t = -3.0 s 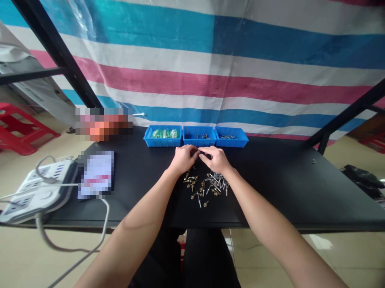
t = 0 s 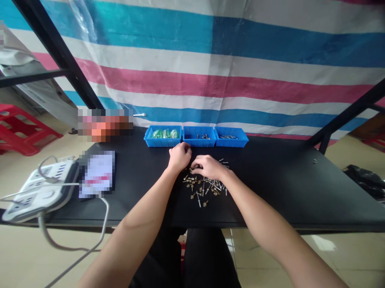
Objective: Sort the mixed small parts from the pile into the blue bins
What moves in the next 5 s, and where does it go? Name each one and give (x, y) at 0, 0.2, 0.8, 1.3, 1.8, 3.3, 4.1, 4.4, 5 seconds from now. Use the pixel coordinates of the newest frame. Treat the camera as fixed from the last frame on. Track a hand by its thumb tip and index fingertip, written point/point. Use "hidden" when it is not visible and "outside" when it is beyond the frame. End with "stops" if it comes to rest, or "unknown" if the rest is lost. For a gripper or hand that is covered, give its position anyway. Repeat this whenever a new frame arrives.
small metal fastener: (191, 169) (193, 167) (195, 164) (199, 160) (201, 150) hidden hidden hidden hidden
thin silver pin: hidden hidden hidden hidden hidden hidden (190, 167) (195, 162) (203, 146)
left hand: (189, 149)/(190, 147) (189, 149)/(190, 147) (189, 149)/(190, 147) (190, 149)/(191, 147) (200, 153)/(203, 149) (192, 148)/(195, 147) (185, 148)/(188, 146) (189, 148)/(192, 147) (190, 148)/(194, 146)
right hand: (192, 172)/(191, 170) (193, 171)/(192, 169) (198, 167)/(192, 164) (200, 162)/(196, 159) (202, 152)/(203, 149) (204, 152)/(210, 135) (194, 168)/(190, 168) (199, 163)/(197, 162) (204, 151)/(200, 146)

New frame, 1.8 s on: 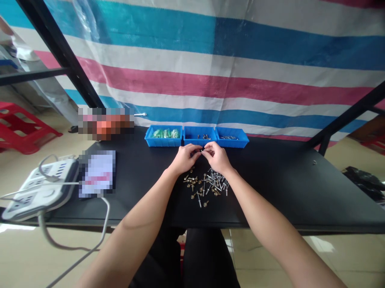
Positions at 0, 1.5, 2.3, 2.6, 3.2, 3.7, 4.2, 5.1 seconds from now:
thin silver pin: hidden hidden (190, 167) (196, 162) (204, 146) hidden hidden hidden
left hand: (201, 153)/(203, 149) (193, 148)/(195, 147) (186, 148)/(189, 146) (190, 148)/(193, 147) (191, 148)/(194, 146) (189, 149)/(192, 146) (187, 147)/(190, 143) (184, 146)/(187, 141)
right hand: (203, 152)/(204, 149) (205, 153)/(210, 136) (194, 168)/(191, 168) (199, 163)/(197, 162) (205, 151)/(201, 146) (204, 154)/(208, 136) (203, 153)/(202, 143) (191, 171)/(187, 169)

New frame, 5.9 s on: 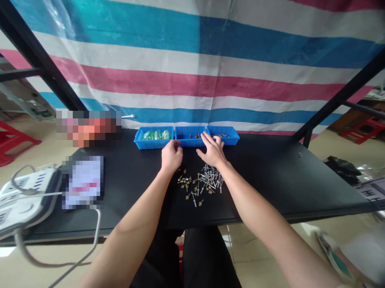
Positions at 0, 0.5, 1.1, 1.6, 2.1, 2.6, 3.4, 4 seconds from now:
thin silver pin: hidden hidden hidden (202, 162) (198, 153) (194, 150) (197, 146) hidden
left hand: (179, 147)/(181, 143) (178, 147)/(181, 143) (180, 149)/(183, 146) (181, 149)/(184, 147) (190, 151)/(192, 148) (192, 151)/(193, 152) (190, 149)/(190, 146) (182, 147)/(185, 144)
right hand: (198, 150)/(201, 134) (200, 147)/(200, 140) (207, 146)/(207, 151) (202, 163)/(208, 162) (198, 154)/(200, 158) (195, 153)/(194, 151) (199, 152)/(195, 144) (199, 150)/(204, 131)

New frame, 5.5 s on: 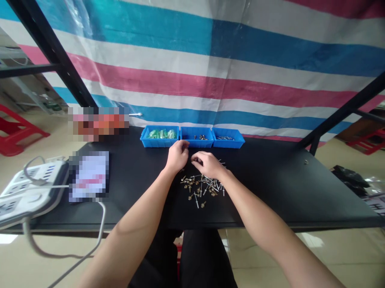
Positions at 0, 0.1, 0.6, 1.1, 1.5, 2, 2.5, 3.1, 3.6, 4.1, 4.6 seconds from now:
small metal fastener: (192, 159) (194, 156) (205, 143) hidden hidden hidden hidden hidden hidden hidden hidden
brass round-head fastener: hidden hidden hidden hidden (181, 164) (184, 161) (193, 151) hidden hidden hidden hidden
brass round-head fastener: hidden hidden hidden hidden (183, 169) (183, 169) (183, 169) (183, 169) (183, 169) (184, 170) (191, 153)
left hand: (185, 149)/(190, 145) (187, 149)/(191, 145) (184, 144)/(186, 140) (183, 146)/(187, 141) (180, 152)/(181, 154) (184, 161)/(182, 162) (194, 152)/(193, 151) (186, 146)/(181, 135) (180, 146)/(180, 146) (185, 170)/(184, 169) (191, 154)/(190, 154)
right hand: (193, 162)/(191, 162) (195, 159)/(192, 158) (207, 146)/(202, 143) (206, 151)/(211, 130) (206, 151)/(213, 131) (204, 152)/(209, 134) (196, 161)/(192, 150) (204, 151)/(203, 134) (205, 150)/(209, 131) (205, 151)/(209, 134) (196, 160)/(192, 146)

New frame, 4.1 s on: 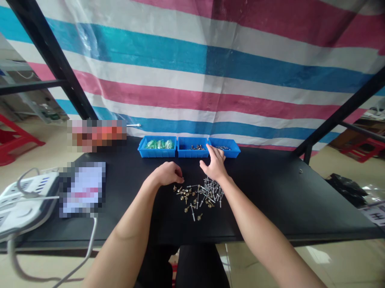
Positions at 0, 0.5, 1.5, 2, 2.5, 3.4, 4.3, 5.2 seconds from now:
brass round-head fastener: (181, 180) (188, 163) (191, 159) (192, 159) (199, 162) hidden hidden hidden
left hand: (183, 180)/(181, 179) (188, 164)/(188, 164) (191, 159)/(191, 160) (192, 159)/(190, 161) (186, 156)/(184, 157) (178, 155)/(179, 156) (179, 156)/(180, 156) (181, 160)/(182, 160)
right hand: (202, 161)/(206, 144) (194, 170)/(190, 157) (194, 171)/(189, 155) (195, 170)/(189, 157) (198, 166)/(196, 163) (204, 160)/(209, 141) (204, 165)/(204, 170) (195, 187)/(198, 187)

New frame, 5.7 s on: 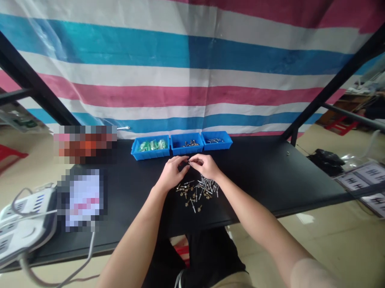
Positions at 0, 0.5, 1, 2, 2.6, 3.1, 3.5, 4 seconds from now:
brass round-head fastener: (173, 187) (173, 187) (173, 187) (173, 187) (175, 186) (184, 162) stops
left hand: (189, 166)/(190, 159) (190, 164)/(190, 160) (186, 160)/(182, 161) (176, 167)/(177, 166) (175, 188)/(175, 186) (188, 164)/(184, 162) stops
right hand: (190, 163)/(188, 163) (187, 162)/(189, 160) (186, 168)/(182, 158) (199, 155)/(205, 137) (198, 157)/(200, 141) (188, 172)/(180, 163) stops

